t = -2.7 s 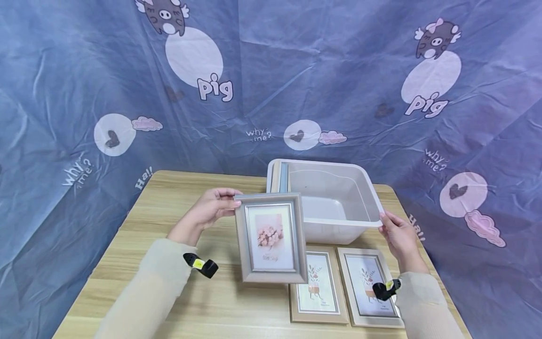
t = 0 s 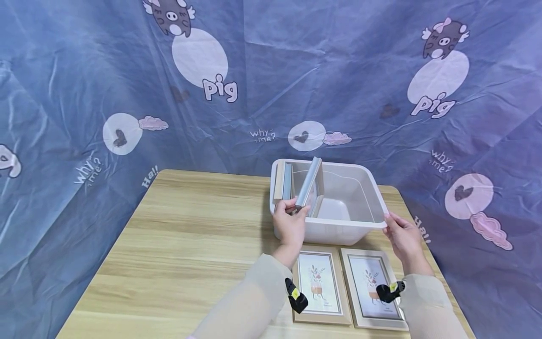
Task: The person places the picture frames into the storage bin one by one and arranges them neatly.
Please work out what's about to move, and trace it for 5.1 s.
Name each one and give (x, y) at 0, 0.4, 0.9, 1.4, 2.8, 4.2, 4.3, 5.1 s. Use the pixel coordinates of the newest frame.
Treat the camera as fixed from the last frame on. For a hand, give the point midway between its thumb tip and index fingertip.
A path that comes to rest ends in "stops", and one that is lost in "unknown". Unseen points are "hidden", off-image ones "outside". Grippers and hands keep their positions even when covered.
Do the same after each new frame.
silver picture frame with flower print: (312, 188) (311, 189) (306, 188) (299, 189) stops
left hand: (309, 204) (310, 205) (310, 206) (306, 207) (302, 207) (275, 200) (276, 201) (280, 202)

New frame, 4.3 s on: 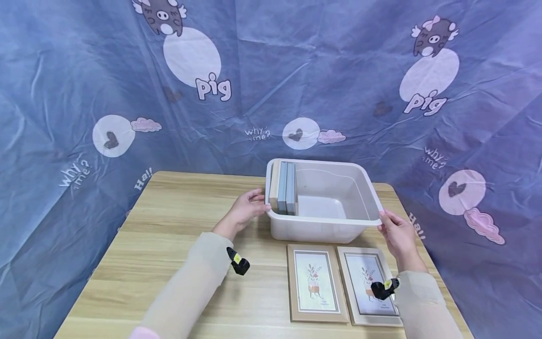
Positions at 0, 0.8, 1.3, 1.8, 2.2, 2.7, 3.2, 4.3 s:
right hand: (389, 211) (389, 211) (388, 211) (399, 210) (411, 213) (399, 235) (378, 250) (361, 253)

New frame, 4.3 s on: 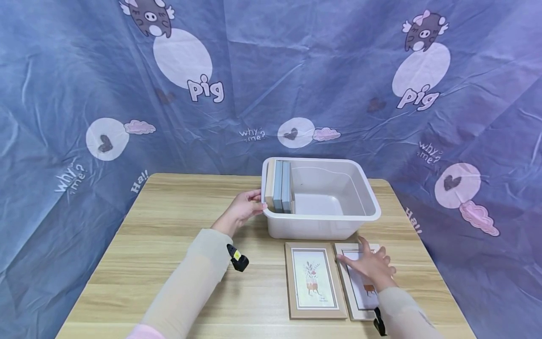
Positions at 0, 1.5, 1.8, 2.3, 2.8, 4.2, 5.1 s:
cream picture frame with deer print: (367, 280) (367, 281) (370, 278) (371, 269) (375, 270) (426, 208) (371, 167)
right hand: (358, 249) (356, 253) (360, 249) (367, 243) (369, 247) (434, 203) (376, 166)

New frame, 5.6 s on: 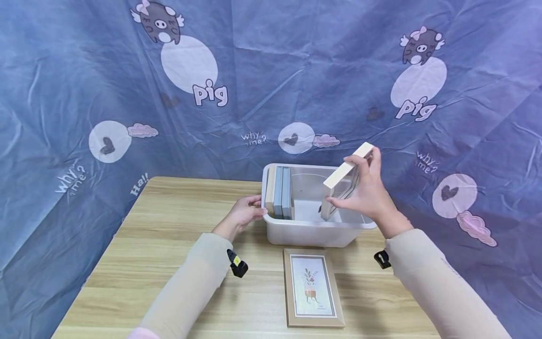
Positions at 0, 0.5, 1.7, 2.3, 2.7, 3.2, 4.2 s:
cream picture frame with deer print: (346, 180) (324, 189) (302, 193) (298, 194) (295, 193) stops
right hand: (345, 180) (325, 191) (304, 201) (302, 202) (297, 205) (296, 202) (308, 211)

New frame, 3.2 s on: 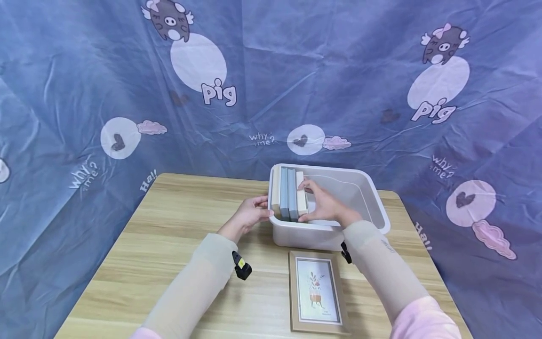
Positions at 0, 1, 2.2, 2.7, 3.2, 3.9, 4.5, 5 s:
right hand: (305, 205) (317, 215) (304, 264) (306, 261) (307, 261) (310, 261) (313, 254) (313, 258)

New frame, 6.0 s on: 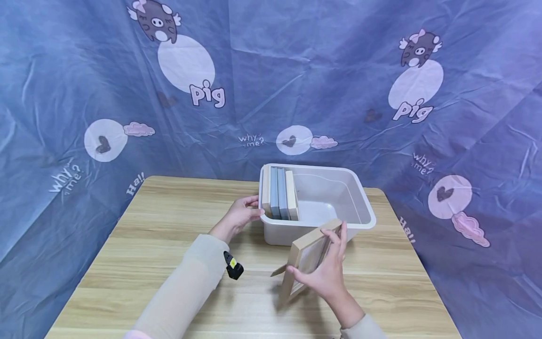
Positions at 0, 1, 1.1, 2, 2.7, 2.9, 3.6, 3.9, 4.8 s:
tan wooden picture frame with deer print: (308, 262) (338, 198) (339, 195) (330, 179) (315, 189) (315, 191) (310, 194) stops
right hand: (312, 251) (347, 191) (347, 188) (332, 172) (312, 185) (311, 188) (310, 201) stops

